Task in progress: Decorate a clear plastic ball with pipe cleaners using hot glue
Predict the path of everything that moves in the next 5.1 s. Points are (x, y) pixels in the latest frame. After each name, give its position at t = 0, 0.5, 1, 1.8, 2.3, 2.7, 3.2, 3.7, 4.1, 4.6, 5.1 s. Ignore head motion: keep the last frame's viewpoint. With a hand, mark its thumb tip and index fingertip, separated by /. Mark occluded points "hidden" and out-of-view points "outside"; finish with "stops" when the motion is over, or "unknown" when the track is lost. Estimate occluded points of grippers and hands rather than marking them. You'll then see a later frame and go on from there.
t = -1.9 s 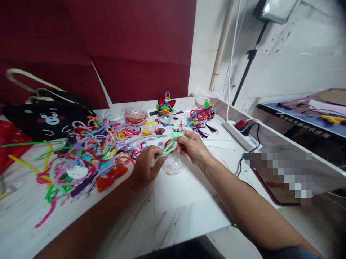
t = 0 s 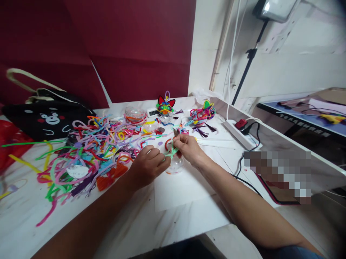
light green pipe cleaner: (171, 152) (170, 150) (164, 152) (162, 145) (150, 137) (104, 141) (115, 144) hidden hidden hidden hidden
left hand: (166, 161)/(170, 163) (168, 154)/(167, 160) (165, 152)/(163, 155) (153, 152)/(161, 147) (137, 147)/(144, 144) (112, 139)/(118, 126) (114, 144)/(117, 135) (124, 171)/(133, 163) (122, 167)/(127, 163) (163, 151)/(165, 151) (161, 151)/(162, 154)
right hand: (172, 142)/(174, 145) (170, 139)/(171, 144) (170, 141)/(170, 145) (154, 137)/(160, 135) (158, 131)/(160, 127) (151, 141)/(144, 147) (162, 150)/(154, 150) (187, 164)/(182, 167) (200, 167)/(196, 165) (193, 145)/(189, 141) (187, 143)/(188, 141)

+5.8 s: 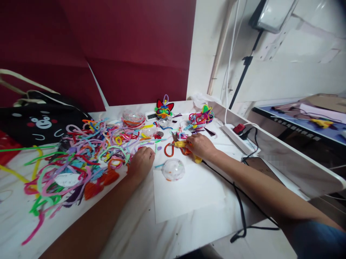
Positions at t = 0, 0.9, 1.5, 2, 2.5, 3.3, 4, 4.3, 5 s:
light blue pipe cleaner: hidden hidden (146, 145) (112, 124) (84, 135) (94, 135) (98, 138) stops
purple pipe cleaner: hidden hidden hidden hidden hidden (111, 103) (105, 108) (123, 120) (147, 166)
left hand: (153, 153)/(154, 157) (144, 150)/(143, 145) (140, 147)/(143, 146) (126, 142)/(130, 143) (106, 142)/(104, 138) (116, 143)/(100, 131) (126, 134)/(129, 132) (128, 125)/(135, 124) (155, 141)/(152, 148)
right hand: (187, 145)/(188, 143) (155, 143)/(154, 143) (157, 141)/(155, 143) (150, 126)/(153, 138) (128, 131)/(123, 127) (131, 106)/(129, 108) (136, 116)/(134, 115) (150, 124)/(150, 124) (171, 148)/(172, 153)

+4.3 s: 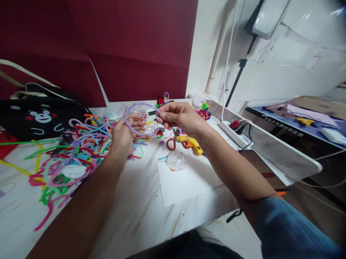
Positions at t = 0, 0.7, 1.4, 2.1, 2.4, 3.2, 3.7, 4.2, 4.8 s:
purple pipe cleaner: (132, 112) (155, 154) (164, 150) (165, 149) (166, 148) (167, 148) (173, 138) (177, 149) (176, 140)
left hand: (135, 118)/(141, 117) (163, 132)/(159, 139) (172, 136)/(171, 140) (169, 131)/(169, 134) (170, 131)/(170, 133) (173, 134)/(173, 136) (175, 134)/(174, 140) (178, 128)/(177, 133) (174, 136)/(173, 142)
right hand: (159, 115)/(160, 115) (176, 138)/(177, 143) (178, 141)/(178, 141) (178, 135)/(177, 133) (178, 134)/(177, 135) (179, 134)/(178, 138) (179, 138)/(177, 142) (182, 129)/(180, 131) (184, 141)/(179, 143)

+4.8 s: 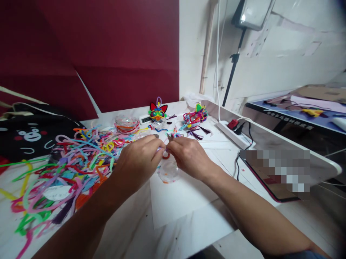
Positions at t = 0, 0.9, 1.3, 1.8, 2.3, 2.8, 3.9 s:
purple pipe cleaner: (163, 150) (157, 159) (161, 149) (157, 155) (157, 158) (162, 148) (158, 156)
left hand: (160, 148)/(161, 153) (161, 140)/(160, 142) (160, 144)/(163, 149) (161, 139)/(161, 140) (162, 140)/(162, 141) (162, 145)/(165, 149) (162, 140)/(162, 142)
right hand: (173, 150)/(169, 154) (168, 141)/(167, 144) (171, 147)/(168, 152) (168, 145)/(167, 143) (168, 140)/(167, 144) (174, 148)/(170, 152) (170, 140)/(170, 144)

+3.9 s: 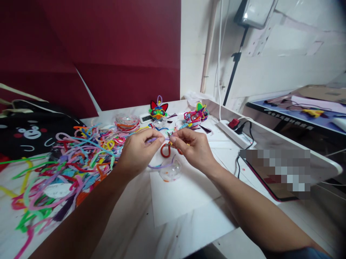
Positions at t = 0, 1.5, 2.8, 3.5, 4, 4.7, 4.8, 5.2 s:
purple pipe cleaner: (159, 155) (158, 155) (160, 153) (168, 147) (164, 146) stops
left hand: (163, 139)/(163, 141) (162, 139)/(163, 142) (165, 140)/(165, 142) (163, 147)/(165, 152) (166, 140)/(166, 142) (164, 140)/(166, 143) (164, 140)/(165, 143) (163, 142)/(165, 146)
right hand: (171, 138)/(172, 142) (168, 141)/(169, 144) (166, 138)/(170, 143) (174, 149)/(173, 153) (165, 142)/(169, 137) (166, 142)/(167, 140) (166, 141)/(168, 143) (169, 142)/(171, 148)

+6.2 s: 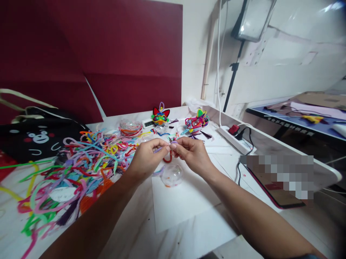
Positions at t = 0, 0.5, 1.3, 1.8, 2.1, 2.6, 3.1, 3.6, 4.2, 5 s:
left hand: (170, 147)/(171, 150) (166, 149)/(168, 154) (167, 152)/(167, 158) (168, 145)/(169, 147) (167, 146)/(168, 148) (165, 148)/(166, 151) (165, 148)/(166, 153) (169, 155)/(169, 162) (167, 149)/(169, 152) (166, 147)/(167, 151)
right hand: (170, 144)/(172, 153) (170, 150)/(174, 157) (173, 155)/(173, 159) (167, 146)/(171, 149) (171, 143)/(173, 149) (171, 147)/(170, 153) (172, 150)/(175, 158) (179, 156)/(177, 160) (169, 152)/(171, 152) (172, 147)/(174, 154)

